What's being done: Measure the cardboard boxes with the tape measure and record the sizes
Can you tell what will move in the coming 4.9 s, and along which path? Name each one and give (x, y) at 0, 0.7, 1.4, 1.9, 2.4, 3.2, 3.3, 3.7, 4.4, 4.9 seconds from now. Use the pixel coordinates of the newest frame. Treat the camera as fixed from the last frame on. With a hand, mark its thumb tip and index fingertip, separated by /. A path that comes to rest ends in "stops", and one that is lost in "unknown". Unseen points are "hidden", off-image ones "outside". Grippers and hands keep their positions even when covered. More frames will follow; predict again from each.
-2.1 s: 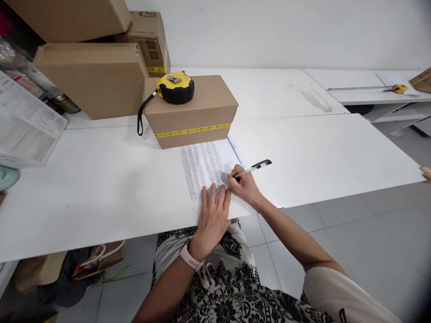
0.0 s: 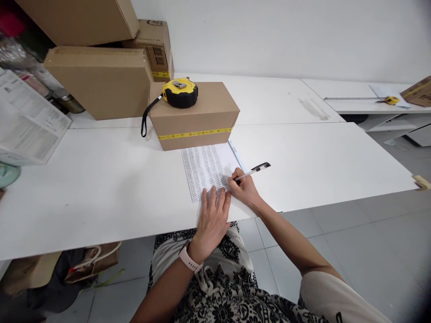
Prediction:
black and clear pen: (251, 172) (251, 172) (248, 184) (229, 186) stops
yellow and black tape measure: (181, 92) (181, 92) (181, 92) (181, 92) (182, 89) (185, 184) (182, 169) (119, 86) (112, 94) (109, 90)
left hand: (230, 219)/(230, 192) (230, 219)/(230, 191) (230, 220)/(230, 192) (193, 119)/(178, 94) (193, 98)/(162, 73) (172, 177)/(186, 172) (173, 159)/(183, 156) (100, 52)/(115, 70) (99, 70)/(110, 81) (100, 66)/(107, 79)
right hand: (228, 179)/(234, 183) (229, 179)/(234, 183) (240, 171)/(235, 165) (241, 172)/(233, 162) (238, 170)/(231, 167) (216, 181)/(214, 176) (212, 162)/(215, 159) (241, 81)/(250, 82) (226, 96)/(232, 96) (223, 97)/(228, 95)

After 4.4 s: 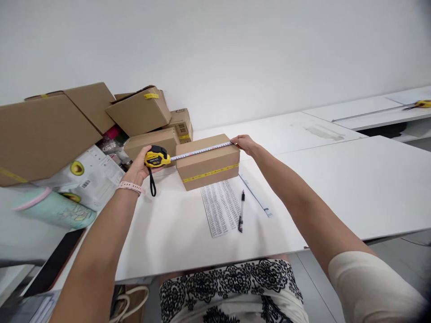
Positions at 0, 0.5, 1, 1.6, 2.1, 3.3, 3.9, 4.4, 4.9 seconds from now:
yellow and black tape measure: (157, 158) (155, 156) (155, 158) (156, 157) (156, 158) (153, 160) (219, 223) (232, 201) (230, 197)
left hand: (152, 147)/(157, 151) (153, 145)/(155, 150) (152, 146)/(157, 153) (151, 147)/(158, 154) (151, 148)/(158, 154) (146, 150)/(151, 153) (209, 216)/(221, 212) (226, 188)/(230, 190) (226, 182)/(230, 186)
right hand: (229, 143)/(234, 142) (228, 144)/(231, 142) (227, 144)/(231, 143) (227, 144)/(229, 143) (227, 144)/(229, 143) (230, 146)/(236, 147) (207, 136)/(210, 138) (203, 141)/(205, 140) (205, 143)/(207, 141)

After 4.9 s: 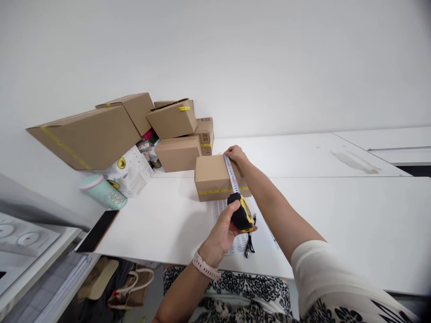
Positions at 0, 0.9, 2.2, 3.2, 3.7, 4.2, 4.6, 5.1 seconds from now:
yellow and black tape measure: (240, 212) (234, 218) (187, 190) (245, 228) (248, 230) (200, 218) (180, 191) (185, 209)
small cardboard box with yellow tape: (220, 178) (220, 178) (229, 185) (228, 193) (228, 193) (228, 193) (227, 186) (225, 183)
left hand: (240, 202)/(242, 205) (237, 213)/(240, 209) (186, 187)/(193, 176) (251, 221)/(251, 224) (255, 225)/(252, 226) (198, 221)/(203, 201) (175, 185)/(183, 181) (182, 211)/(189, 198)
right hand: (225, 156)/(227, 155) (229, 141)/(229, 144) (252, 169)/(251, 163) (229, 156)/(225, 157) (228, 158)/(224, 158) (257, 144)/(255, 145) (250, 166)/(248, 173) (250, 192)/(251, 177)

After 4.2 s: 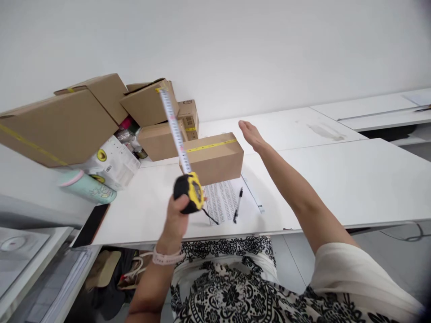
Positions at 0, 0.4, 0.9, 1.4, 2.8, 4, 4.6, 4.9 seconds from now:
black and clear pen: (238, 205) (238, 205) (238, 205) (236, 210) (252, 205) stops
yellow and black tape measure: (189, 193) (169, 175) (176, 191) (181, 154) (192, 155) stops
left hand: (187, 194)/(190, 179) (162, 169)/(171, 165) (173, 192)/(179, 181) (187, 171)/(178, 147) (245, 236)/(243, 220) stops
right hand: (238, 121)/(237, 123) (234, 143)/(233, 152) (236, 168)/(236, 155) (234, 194)/(240, 196) (239, 206)/(242, 205) (240, 209)/(245, 212) stops

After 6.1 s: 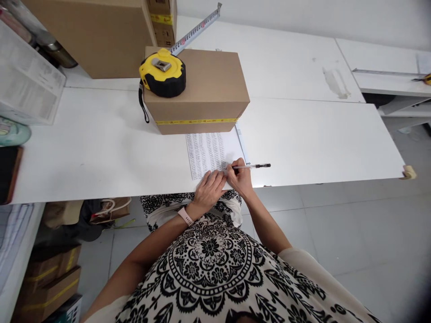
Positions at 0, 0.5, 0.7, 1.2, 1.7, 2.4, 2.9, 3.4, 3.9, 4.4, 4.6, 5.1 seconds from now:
black and clear pen: (250, 166) (252, 166) (251, 167) (252, 165) (252, 164) (251, 165) (251, 164) (253, 163) (253, 163) (254, 163) (253, 163) (260, 167)
right hand: (228, 166)/(233, 170) (229, 165)/(233, 170) (229, 165)/(233, 169) (230, 165)/(234, 168) (230, 165)/(234, 169) (229, 165)/(234, 169) (230, 166)/(235, 169) (231, 165)/(235, 168) (230, 165)/(235, 168) (231, 165)/(235, 168) (231, 165)/(235, 168) (238, 157)/(238, 157)

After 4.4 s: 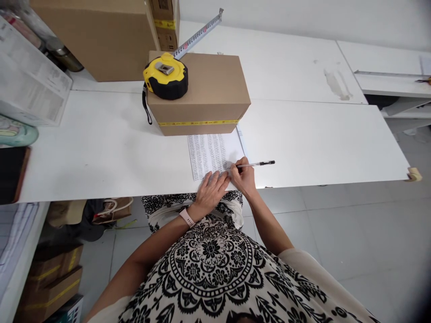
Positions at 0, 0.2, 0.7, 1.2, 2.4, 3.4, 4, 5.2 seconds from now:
black and clear pen: (255, 164) (254, 164) (261, 167) (233, 164) stops
yellow and black tape measure: (166, 76) (166, 76) (166, 76) (166, 76) (111, 57) (100, 58) (102, 73) (100, 76)
small cardboard box with yellow tape: (199, 93) (199, 93) (199, 93) (199, 93) (199, 93) (193, 100) stops
left hand: (227, 192)/(231, 176) (227, 192)/(230, 176) (228, 192)/(230, 178) (177, 118)/(148, 85) (88, 15)/(109, 40) (80, 25)/(98, 48) (78, 40)/(100, 63) (71, 42)/(95, 64)
right hand: (232, 165)/(236, 168) (232, 166)/(237, 168) (240, 158)/(240, 158) (245, 158)/(235, 144) (247, 146)/(246, 137) (218, 96)/(238, 70) (218, 97)/(234, 70) (218, 98)/(235, 66)

